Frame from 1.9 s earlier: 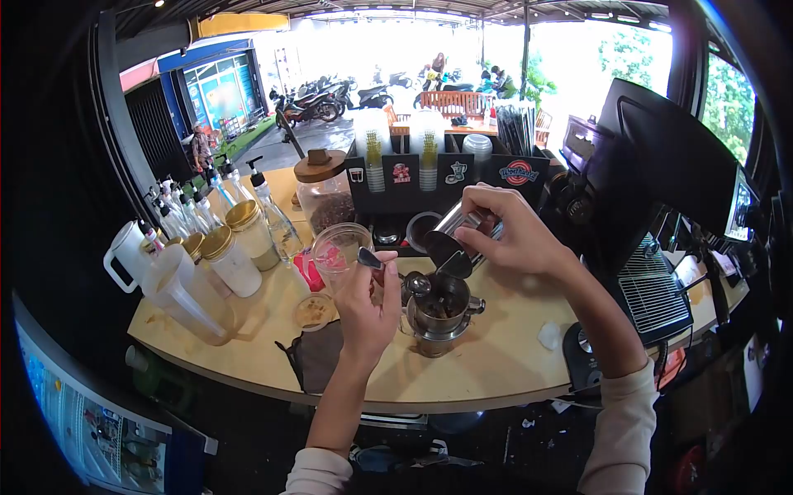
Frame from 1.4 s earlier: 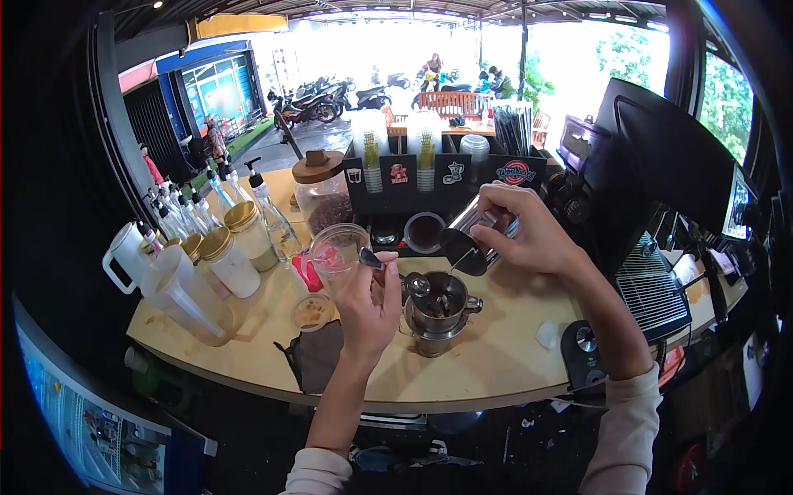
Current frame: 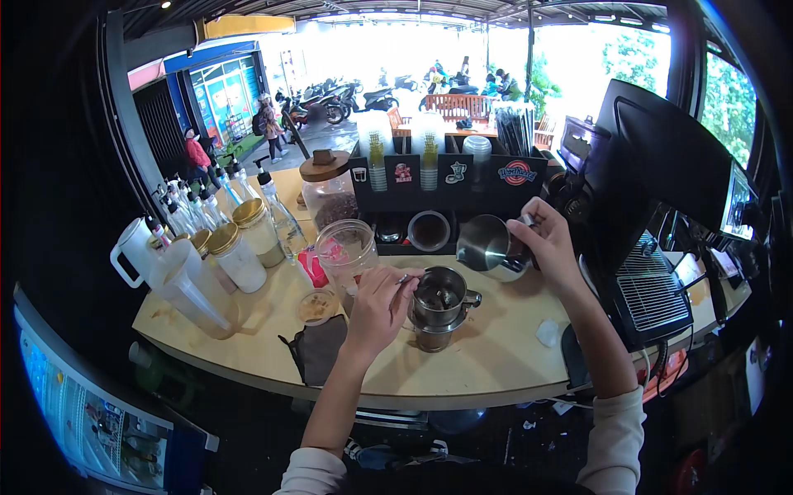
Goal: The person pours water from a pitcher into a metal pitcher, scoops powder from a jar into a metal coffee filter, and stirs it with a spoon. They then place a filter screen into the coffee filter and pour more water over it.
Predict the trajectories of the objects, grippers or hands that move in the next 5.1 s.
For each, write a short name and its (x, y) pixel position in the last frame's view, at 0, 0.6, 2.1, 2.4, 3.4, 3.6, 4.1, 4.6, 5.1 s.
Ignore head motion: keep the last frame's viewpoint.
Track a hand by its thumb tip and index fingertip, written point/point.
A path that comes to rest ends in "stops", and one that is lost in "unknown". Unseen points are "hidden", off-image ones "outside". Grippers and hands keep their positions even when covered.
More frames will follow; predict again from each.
small steel pitcher: (492, 245) (518, 290) (271, 355) (263, 346) (252, 327) (249, 317) (256, 301) (273, 304) (288, 318)
metal spoon: (415, 278) (423, 297) (421, 319) stops
large translucent plastic pitcher: (195, 288) (195, 288) (164, 298) (157, 298) (167, 296) (176, 296) (183, 295) (191, 297) (195, 299)
left hand: (412, 282)/(415, 271) (412, 312)/(422, 296) (190, 301)/(200, 296) (159, 314)/(177, 323) (146, 279)/(151, 293) (152, 275)/(153, 289) (163, 265)/(162, 279) (178, 264)/(183, 271) (184, 264)/(185, 271)
right hand: (509, 221)/(524, 225) (544, 267)/(552, 276) (285, 338)/(294, 345) (279, 326)/(286, 334) (268, 309)/(273, 316) (264, 298)/(271, 305) (271, 285)/(278, 291) (292, 288)/(300, 299) (310, 305)/(317, 314)

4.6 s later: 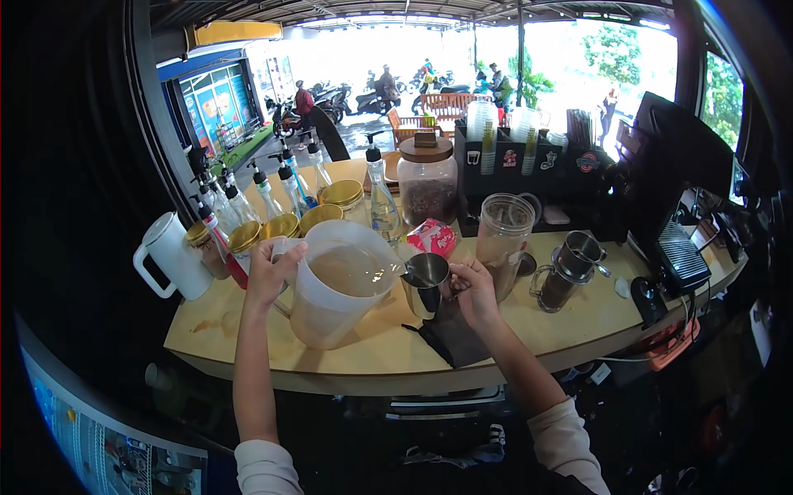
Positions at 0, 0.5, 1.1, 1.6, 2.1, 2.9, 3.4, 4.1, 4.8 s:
small steel pitcher: (428, 283) (439, 297) (441, 311) (441, 311) (442, 311) (442, 310) (442, 310) (442, 307) (392, 281)
large translucent plastic pitcher: (339, 283) (347, 284) (351, 287) (351, 287) (353, 287) (354, 286) (354, 287) (349, 289) (310, 286)
left hand: (301, 245)/(302, 254) (314, 244)/(309, 254) (319, 248)/(307, 265) (320, 252)/(311, 264) (321, 253)/(315, 262) (325, 253)/(321, 257) (326, 254)/(322, 258) (321, 255)/(316, 262) (252, 256)/(255, 268)
right hand: (453, 263)/(465, 271) (465, 279)/(475, 287) (464, 294)/(475, 303) (465, 293)/(476, 303) (467, 294)/(476, 304) (467, 293)/(476, 302) (468, 294)/(476, 304) (468, 287)/(476, 299) (419, 257)/(429, 266)

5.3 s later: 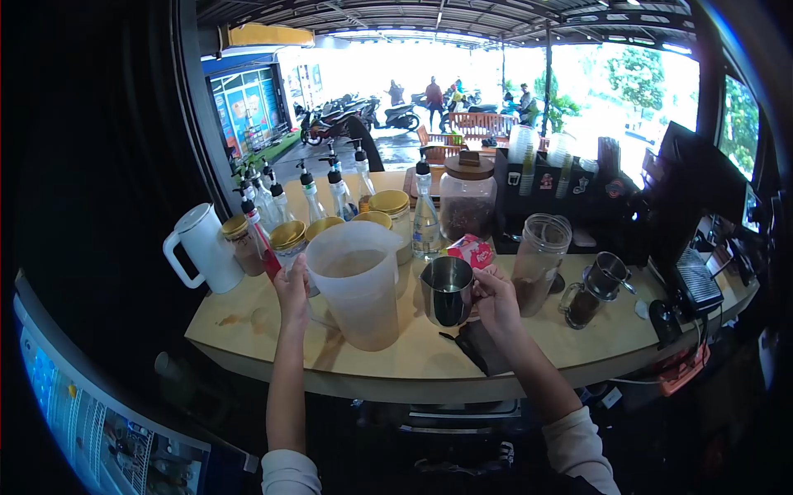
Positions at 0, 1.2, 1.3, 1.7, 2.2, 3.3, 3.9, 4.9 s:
small steel pitcher: (447, 290) (652, 310) (659, 303) (663, 268) (650, 242) (643, 234) stops
metal spoon: (622, 283) (622, 283) (620, 283) (629, 269) (613, 258) (608, 244) stops
left hand: (299, 253)/(301, 271) (623, 299)/(627, 271) (626, 295)/(630, 279) (628, 272)/(633, 266) (612, 254)/(610, 252) (606, 237)/(603, 236) stops
right hand: (478, 268)/(487, 277) (667, 301)/(671, 305) (672, 292)/(675, 297) (673, 253)/(679, 260) (655, 227)/(664, 231) (644, 219)/(654, 220) (651, 224)/(661, 225) (650, 218)/(660, 220)

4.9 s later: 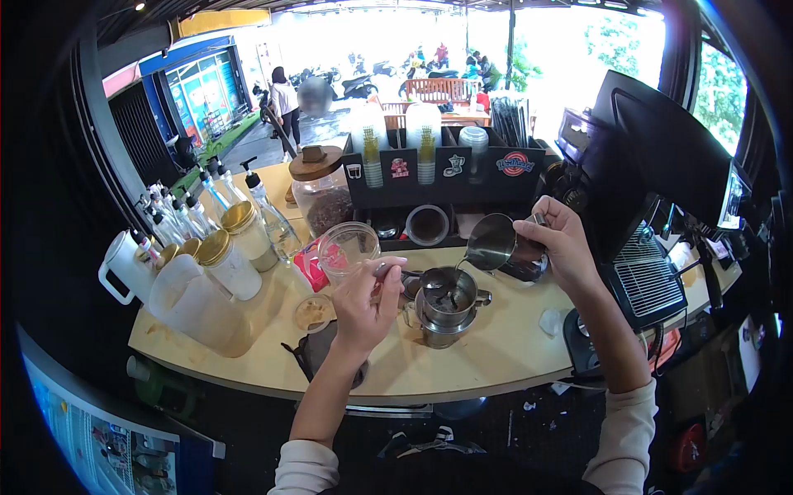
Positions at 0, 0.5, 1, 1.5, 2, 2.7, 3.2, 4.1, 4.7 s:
small steel pitcher: (506, 246) (523, 270) (505, 289) (497, 287) stops
metal spoon: (406, 273) (407, 276) (385, 287) (336, 349) (404, 331) stops
tall clear jar of brown powder: (352, 257) (352, 257) (352, 257) (352, 257) (352, 257) (352, 257) (356, 269) (367, 290) (370, 290)
left hand: (394, 267)/(399, 260) (402, 272)/(406, 266) (368, 293)/(367, 282) (334, 337)/(336, 328) (397, 354)/(404, 336) (362, 326)/(337, 304) (374, 311)/(332, 270) (369, 323)/(337, 276) (370, 324)/(337, 278)
right hand: (516, 222)/(539, 224) (546, 246)/(558, 253) (530, 277)/(539, 289) (522, 277)/(527, 287) (523, 279)/(526, 287) (538, 269)/(539, 272) (362, 268)/(359, 260) (375, 303)/(367, 301) (376, 307)/(364, 296)

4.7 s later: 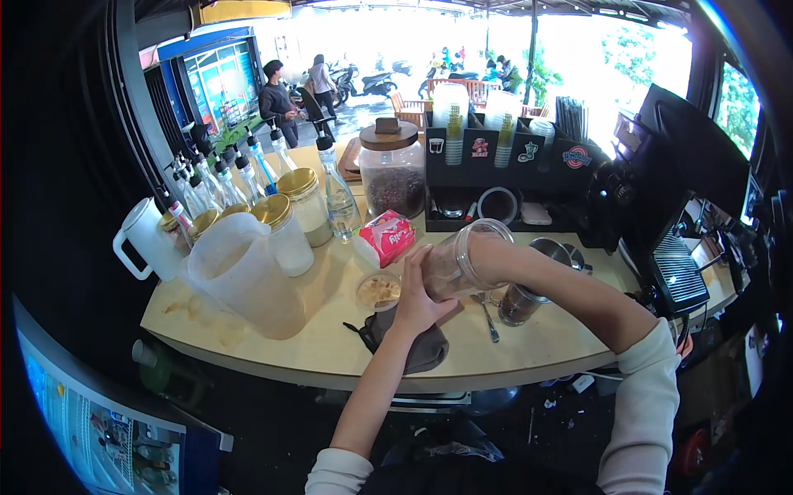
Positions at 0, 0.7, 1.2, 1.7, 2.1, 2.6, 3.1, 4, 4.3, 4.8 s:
tall clear jar of brown powder: (463, 261) (460, 260) (456, 259) (453, 252) (450, 249) (428, 240) stops
white plastic spoon: hidden hidden (474, 264) (471, 249) (494, 220) (573, 230) (583, 249) (581, 247) (580, 257) (581, 262)
left hand: (456, 299)/(431, 246) (456, 297)/(431, 245) (456, 295)/(426, 247) (455, 294)/(420, 246) stops
right hand: (460, 281)/(446, 271) (473, 270)/(464, 267) (491, 257)/(477, 260) (505, 243)/(494, 244) (536, 221)/(523, 219) (605, 238)/(591, 235) (610, 263)/(602, 254) (605, 265)/(599, 253) (607, 278)/(600, 265) (605, 281)/(598, 265)

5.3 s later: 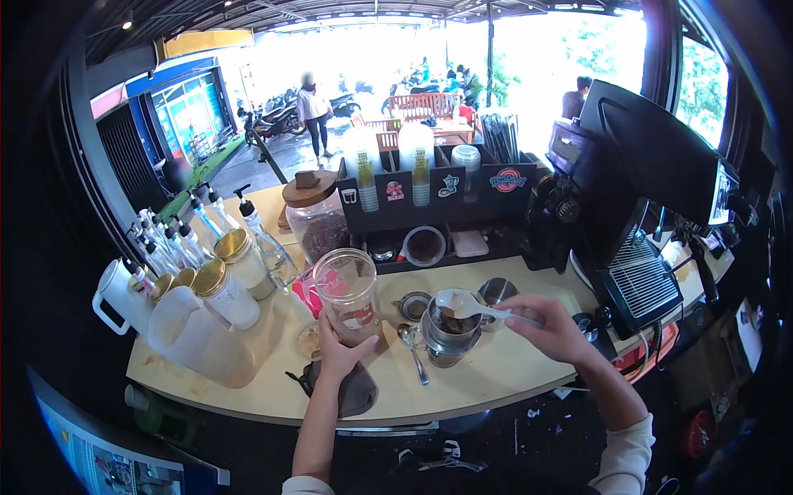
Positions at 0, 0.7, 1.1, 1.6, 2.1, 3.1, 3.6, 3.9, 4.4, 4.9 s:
small steel pitcher: (497, 297) (497, 297) (497, 297) (497, 297) (511, 308) (522, 282) (509, 278) stops
white plastic spoon: (476, 307) (381, 287) hidden hidden hidden hidden hidden hidden hidden hidden
left hand: (375, 338)/(335, 305) (379, 344)/(337, 304) (382, 331)/(337, 296) (451, 334)/(410, 291) (467, 343)/(438, 300) (469, 342)/(441, 300) (466, 343)/(436, 300) stops
right hand: (509, 322)/(497, 311) (393, 294)/(384, 282) (521, 288)/(518, 276) (516, 300)/(514, 306) (527, 301)/(530, 310) (542, 259)/(554, 266) (523, 256)/(540, 259) (518, 259)/(533, 258) stops

